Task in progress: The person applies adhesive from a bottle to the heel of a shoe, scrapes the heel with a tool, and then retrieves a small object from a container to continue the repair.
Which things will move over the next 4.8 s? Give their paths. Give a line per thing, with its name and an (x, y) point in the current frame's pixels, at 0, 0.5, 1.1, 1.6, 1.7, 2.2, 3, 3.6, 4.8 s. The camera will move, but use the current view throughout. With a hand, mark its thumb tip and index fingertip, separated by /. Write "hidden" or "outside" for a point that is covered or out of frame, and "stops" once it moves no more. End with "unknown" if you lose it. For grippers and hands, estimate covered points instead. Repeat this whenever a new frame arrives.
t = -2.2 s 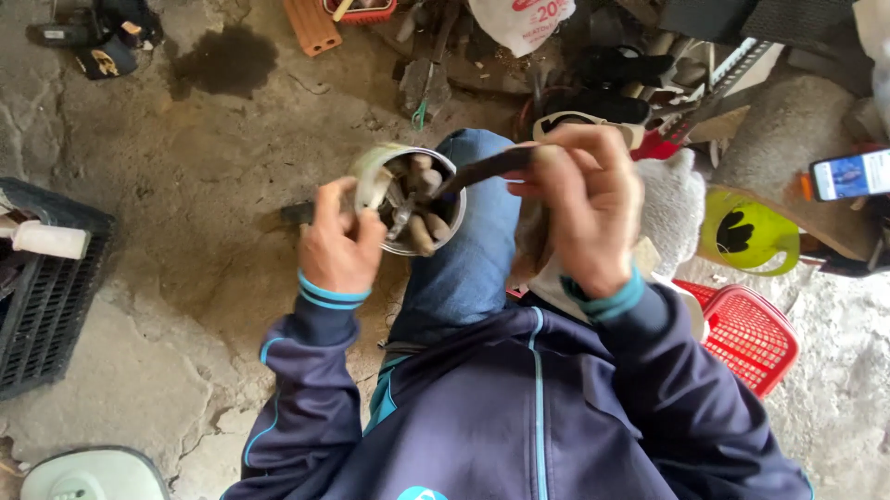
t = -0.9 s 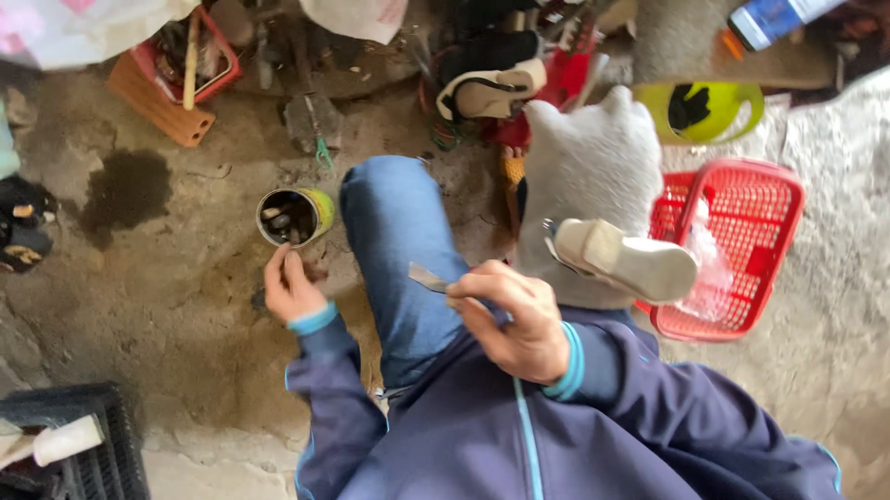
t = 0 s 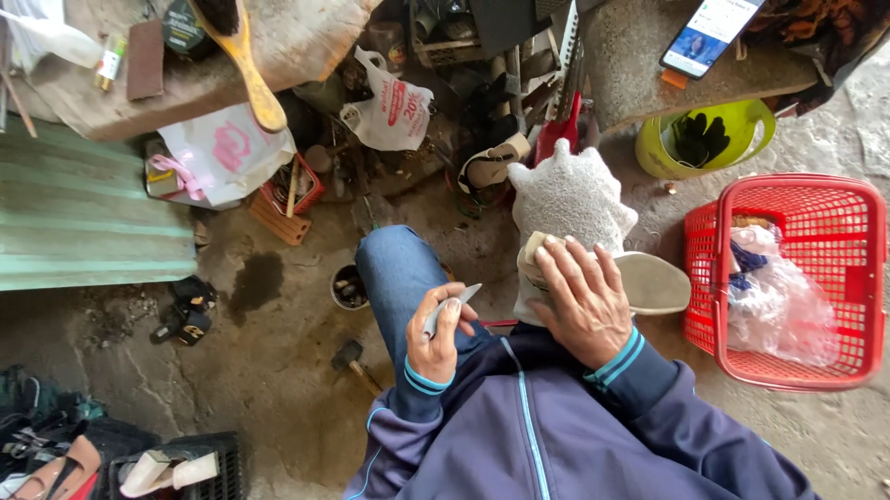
flat steel cobbler's knife: (451, 308) (451, 302) (465, 282) (501, 267) (505, 266) (525, 258) (536, 244) (526, 230) (299, 126)
beige block-heel sandal: (606, 281) (608, 246) (608, 242) (609, 239) (608, 236) (617, 237) (613, 199) (596, 171) outside
left hand: (452, 302)/(462, 291) (455, 297)/(466, 276) (477, 281)/(480, 276) (495, 278)/(502, 264) (498, 280)/(506, 265) (511, 274)/(520, 257) (517, 274)/(527, 254) (513, 260)/(516, 238) (290, 162)/(280, 134)
right hand: (529, 297)/(539, 250) (560, 261)/(557, 214) (534, 280)/(553, 226) (530, 277)/(541, 226) (532, 280)/(540, 230) (552, 290)/(549, 236) (565, 221)/(552, 227) (554, 186)/(539, 200) outside

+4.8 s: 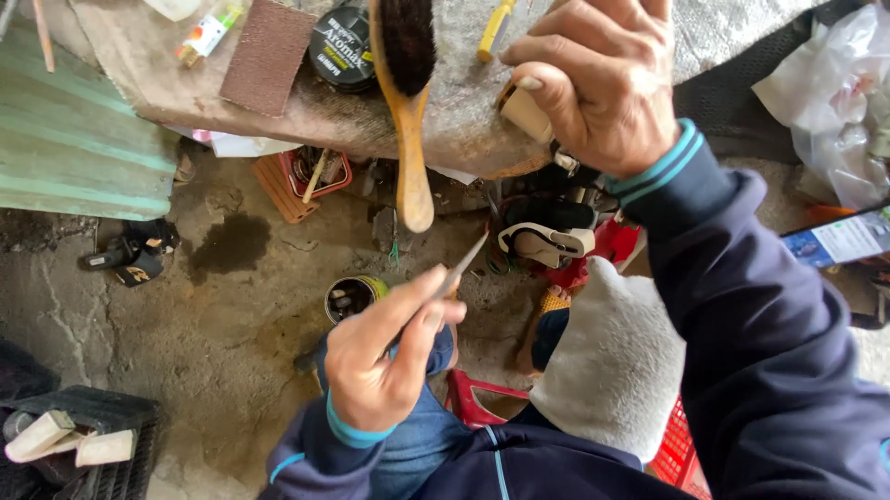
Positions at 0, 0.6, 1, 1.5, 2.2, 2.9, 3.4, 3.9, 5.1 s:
flat steel cobbler's knife: (460, 269) (392, 159) (486, 165) (490, 141) hidden hidden hidden (482, 160) (472, 181)
beige block-heel sandal: (542, 108) (532, 119) (526, 117) (527, 123) (514, 128) (506, 118) (510, 116) (514, 114) (547, 74)
wooden shoe brush: (406, 94) (401, 71) stops
left hand: (432, 309)/(433, 272) (378, 210)/(379, 172) (472, 216)/(467, 182) (466, 210)/(479, 157) (465, 190)/(486, 134) (451, 188)/(479, 126) (459, 161)/(479, 113) (468, 199)/(466, 159) (456, 216)/(459, 178)
right hand: (526, 80)/(513, 63) (528, 87)/(497, 87) (527, 77)/(500, 97) (525, 68)/(503, 97) (507, 68)/(512, 94) (504, 66)/(490, 89) unknown

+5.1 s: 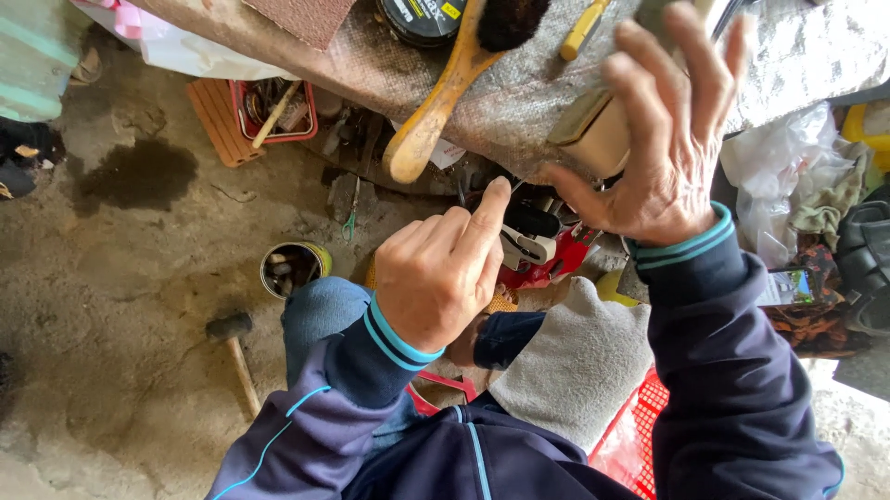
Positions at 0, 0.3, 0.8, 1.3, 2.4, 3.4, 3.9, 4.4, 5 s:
flat steel cobbler's knife: (515, 187) (545, 172) hidden hidden hidden hidden hidden hidden hidden
beige block-heel sandal: (629, 100) (654, 98) (654, 98) (675, 96) (604, 133) (601, 147) hidden hidden hidden
left hand: (487, 220)/(502, 181) (503, 214)/(527, 170) (548, 169)/(572, 109) (551, 166)/(571, 102) (521, 133)/(525, 128) (525, 113)/(517, 115) (523, 140)/(523, 114) (519, 117)/(515, 111) (551, 95)/(535, 100)
right hand: (547, 172)/(611, 60) (693, 149)/(744, 65) (558, 157)/(611, 54) (573, 148)/(597, 94) (550, 139)/(578, 84) (558, 138)/(602, 87) (560, 150)/(602, 99) (546, 143)/(589, 83) (566, 137)/(594, 84)

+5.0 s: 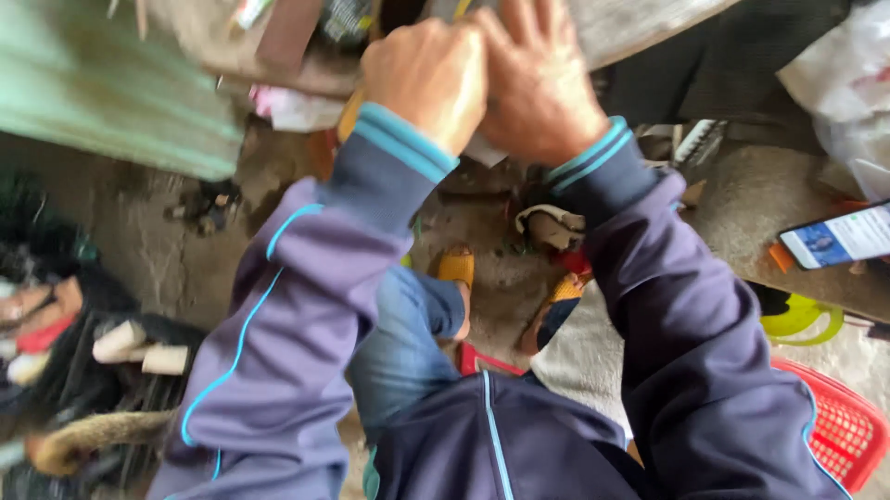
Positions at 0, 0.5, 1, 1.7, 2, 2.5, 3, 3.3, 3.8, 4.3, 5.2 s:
flat steel cobbler's knife: hidden hidden hidden (374, 185) (353, 241) (334, 317) (422, 225) (424, 205) (413, 176) (413, 105) (433, 78)
beige block-heel sandal: hidden hidden (482, 72) (524, 35) (461, 139) (434, 297) (486, 163) (480, 140) (468, 140) (460, 118) (456, 123)
left hand: (460, 54)/(461, 64) (462, 59)/(457, 72) (453, 77)/(450, 85) (389, 199)/(384, 181) (397, 251)/(382, 224) (385, 353)/(355, 282) (460, 240)/(445, 207) (457, 221)/(437, 189) (408, 193)/(405, 160) (407, 141)/(397, 99) (424, 123)/(414, 78)
right hand: (467, 82)/(466, 32) (474, 83)/(475, 37) (468, 83)/(466, 28) (470, 102)/(507, 53) (438, 263)/(484, 186) (508, 251)/(435, 237) (487, 118)/(517, 55) (488, 98)/(512, 25) (471, 128)/(476, 48) (455, 75)/(458, 13) (455, 97)/(443, 34)

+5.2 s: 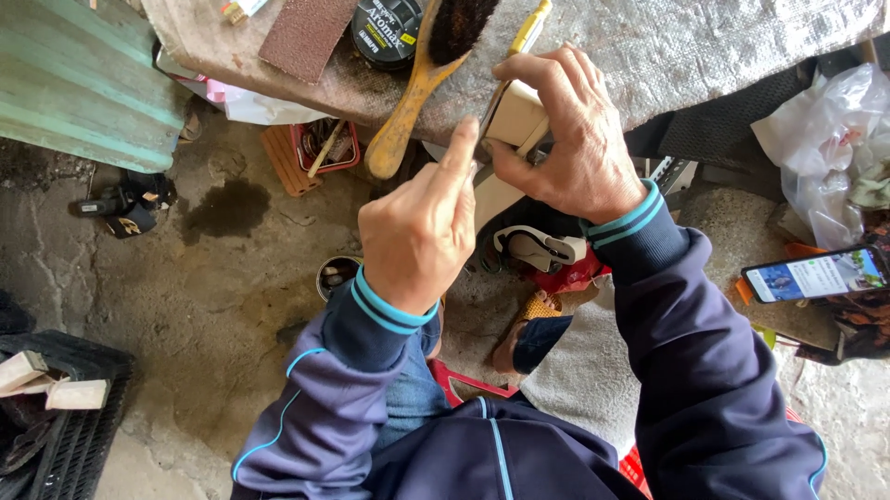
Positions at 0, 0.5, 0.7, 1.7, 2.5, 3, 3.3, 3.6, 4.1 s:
flat steel cobbler's knife: (485, 121) (483, 116) (483, 109) hidden hidden (494, 97) (496, 93) hidden hidden
beige block-heel sandal: (501, 169) (502, 170) (497, 174) (489, 186) (490, 174) (508, 171) (510, 169) (503, 175) (501, 180)
left hand: (465, 166)/(468, 121) (457, 171)/(468, 118) (453, 166)/(466, 108) (452, 128)/(457, 123) (446, 157)/(459, 122) (466, 147)/(477, 94) (464, 152)/(479, 91) (459, 137)/(470, 111) (455, 128)/(465, 126)
right hand: (499, 141)/(502, 74) (493, 139)/(492, 81) (499, 141)/(488, 84) (470, 132)/(485, 87) (476, 129)/(474, 89) (502, 125)/(495, 75) (501, 125)/(496, 76) (496, 132)/(487, 84) (471, 140)/(478, 77)

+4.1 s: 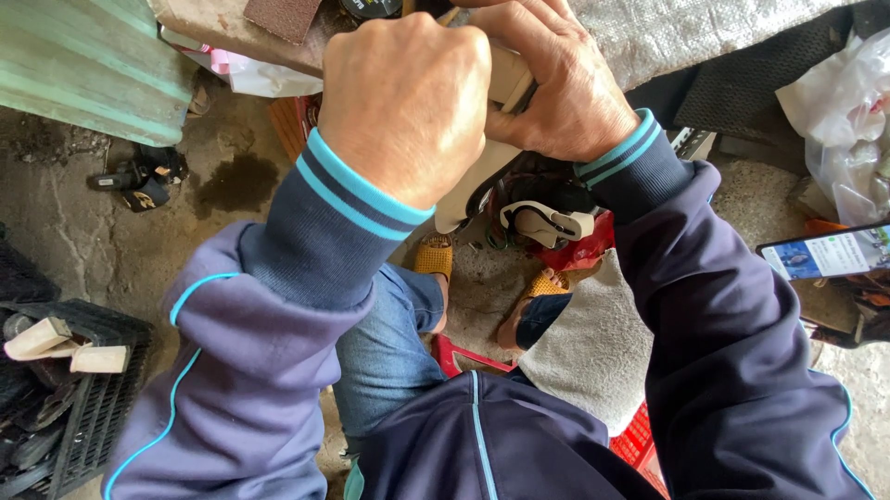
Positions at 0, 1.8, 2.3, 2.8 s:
left hand: (444, 91)/(454, 89) (447, 68)/(454, 45) (444, 66)/(455, 50) (461, 56)/(470, 41)

